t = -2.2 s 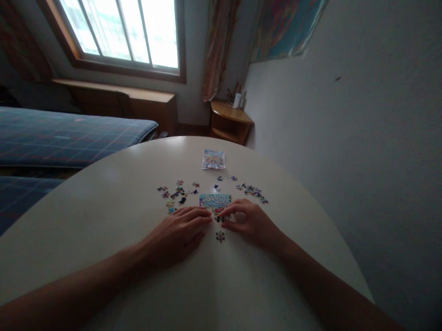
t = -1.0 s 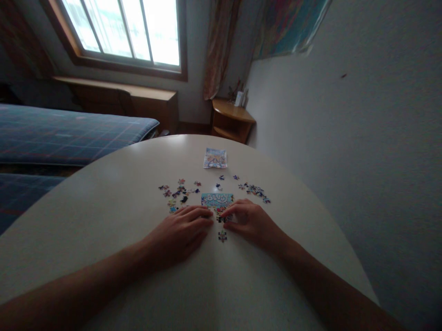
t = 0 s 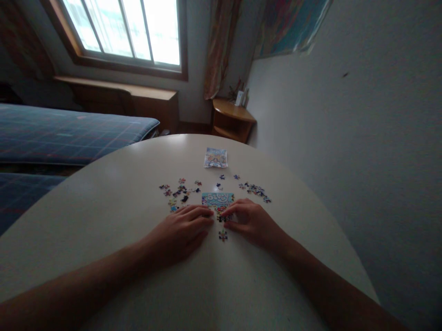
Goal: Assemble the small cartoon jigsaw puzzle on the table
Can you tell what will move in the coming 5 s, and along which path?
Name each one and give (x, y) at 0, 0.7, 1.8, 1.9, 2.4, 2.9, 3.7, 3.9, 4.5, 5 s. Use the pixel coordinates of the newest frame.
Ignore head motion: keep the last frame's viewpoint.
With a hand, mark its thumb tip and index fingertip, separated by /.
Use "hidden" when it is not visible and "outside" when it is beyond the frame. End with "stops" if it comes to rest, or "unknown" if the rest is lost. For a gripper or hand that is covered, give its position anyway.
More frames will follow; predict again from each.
left hand: (205, 231)/(215, 226) (206, 235)/(227, 229) (206, 233)/(220, 229) (206, 233)/(221, 227) (205, 236)/(221, 223) (205, 237)/(222, 227) (207, 243)/(223, 226) (207, 243)/(223, 226) (204, 234)/(217, 229) (204, 234)/(217, 230)
right hand: (224, 225)/(220, 218) (224, 217)/(223, 219) (225, 215)/(220, 214) (225, 215)/(219, 214) (231, 213)/(222, 210) (230, 216)/(223, 215) (236, 221)/(226, 223) (235, 226)/(228, 225) (236, 227)/(233, 229) (236, 225)/(238, 231)

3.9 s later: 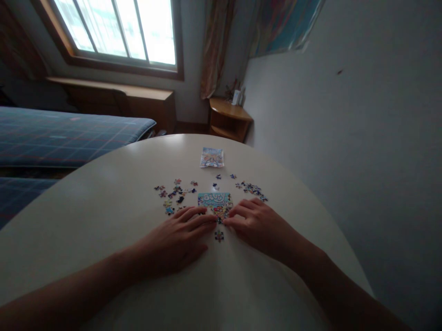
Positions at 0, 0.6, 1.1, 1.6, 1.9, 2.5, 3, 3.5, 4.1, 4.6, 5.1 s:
left hand: (203, 244)/(220, 227) (200, 235)/(213, 229) (200, 235)/(213, 230) (199, 235)/(215, 225) (199, 234)/(213, 228) (191, 233)/(214, 216) (190, 233)/(216, 217) (192, 233)/(216, 215) (194, 232)/(218, 210) (195, 234)/(219, 214) (198, 235)/(222, 223)
right hand: (232, 225)/(224, 225) (233, 227)/(230, 229) (233, 225)/(234, 231) (233, 227)/(234, 232) (229, 227)/(230, 228) (217, 226)/(217, 222) (217, 219)/(221, 226) (225, 219)/(223, 220) (228, 219)/(219, 212) (221, 220)/(215, 219) (225, 218)/(221, 216)

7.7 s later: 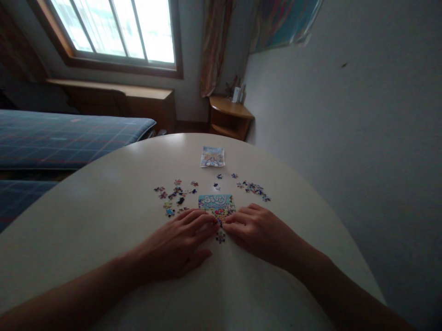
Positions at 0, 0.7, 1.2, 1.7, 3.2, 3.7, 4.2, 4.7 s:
left hand: (209, 250)/(222, 231) (205, 245)/(221, 228) (200, 239)/(220, 221) (201, 239)/(219, 229) (202, 240)/(219, 233) (203, 243)/(225, 235) (203, 246)/(223, 238) (202, 246)/(221, 237)
right hand: (227, 231)/(226, 232) (235, 226)/(232, 226) (226, 244)/(227, 236) (227, 240)/(224, 236) (232, 227)/(228, 227) (229, 236)/(225, 238) (248, 201)/(243, 200) (264, 190)/(259, 189)

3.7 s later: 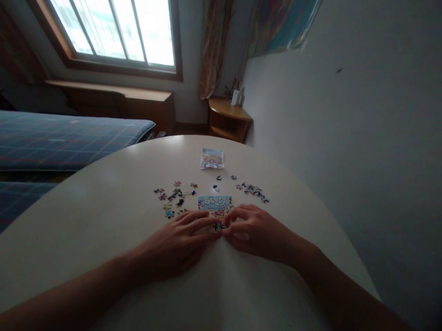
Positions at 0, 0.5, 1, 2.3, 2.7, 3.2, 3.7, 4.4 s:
pink and blue jigsaw piece: hidden hidden hidden hidden hidden (253, 196) (248, 197) (214, 222)
left hand: (202, 244)/(224, 236) (203, 247)/(223, 239) (202, 247)/(221, 239) (201, 246)/(220, 239) (201, 246)/(220, 239) (202, 245)/(220, 239) (200, 244)/(220, 235) (205, 227)/(213, 224)
right hand: (229, 237)/(225, 239) (247, 202)/(242, 202) (263, 191)/(258, 191) (263, 194)/(262, 194) (258, 197)/(258, 195) (251, 194)/(254, 192) (248, 200)/(248, 194) (215, 229)/(215, 220)

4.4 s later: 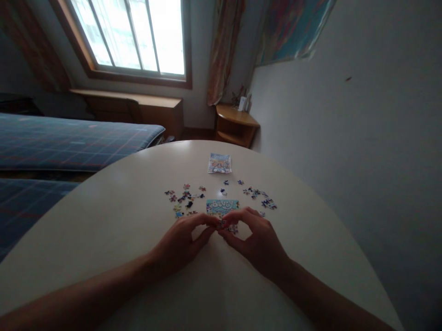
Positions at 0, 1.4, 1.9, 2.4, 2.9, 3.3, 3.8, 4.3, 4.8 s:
pink and blue jigsaw piece: (222, 224) (245, 234) (246, 235) (246, 235) (242, 231) (239, 228) (239, 227) (239, 228) (241, 232)
left hand: (213, 229)/(220, 227) (215, 259)/(233, 243) (214, 258)/(232, 242) (210, 252)/(229, 237) (211, 261)/(233, 239) stops
right hand: (222, 231)/(223, 223) (251, 235)/(243, 235) (250, 212)/(248, 213) (248, 228)/(248, 226) (245, 234)/(244, 231) (243, 232)/(241, 228) (243, 233)/(240, 229) (244, 233)/(239, 234) (256, 199)/(252, 194)

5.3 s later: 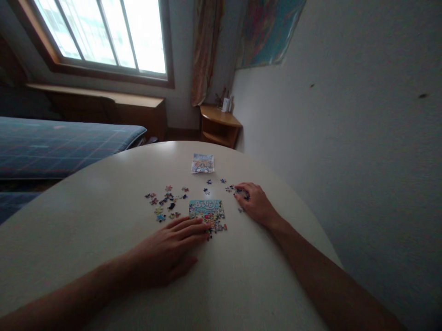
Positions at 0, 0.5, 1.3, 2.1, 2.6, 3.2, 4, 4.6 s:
dark blue jigsaw piece: hidden (238, 190) (239, 194) (211, 215) (210, 215) (213, 217) (222, 219) (221, 220)
left hand: (193, 259)/(214, 238) (193, 255)/(211, 242) (193, 255)/(212, 241) (196, 241)/(212, 222) (193, 236)/(214, 219) (195, 241)/(214, 226) (198, 257)/(218, 237) (197, 257)/(217, 238)
right hand: (236, 195)/(234, 188) (246, 189)/(242, 184) (241, 196)/(239, 193) (213, 216)/(211, 212) (211, 220)/(209, 212) (215, 219)/(207, 213) (224, 216)/(220, 218) (222, 219)/(218, 219)

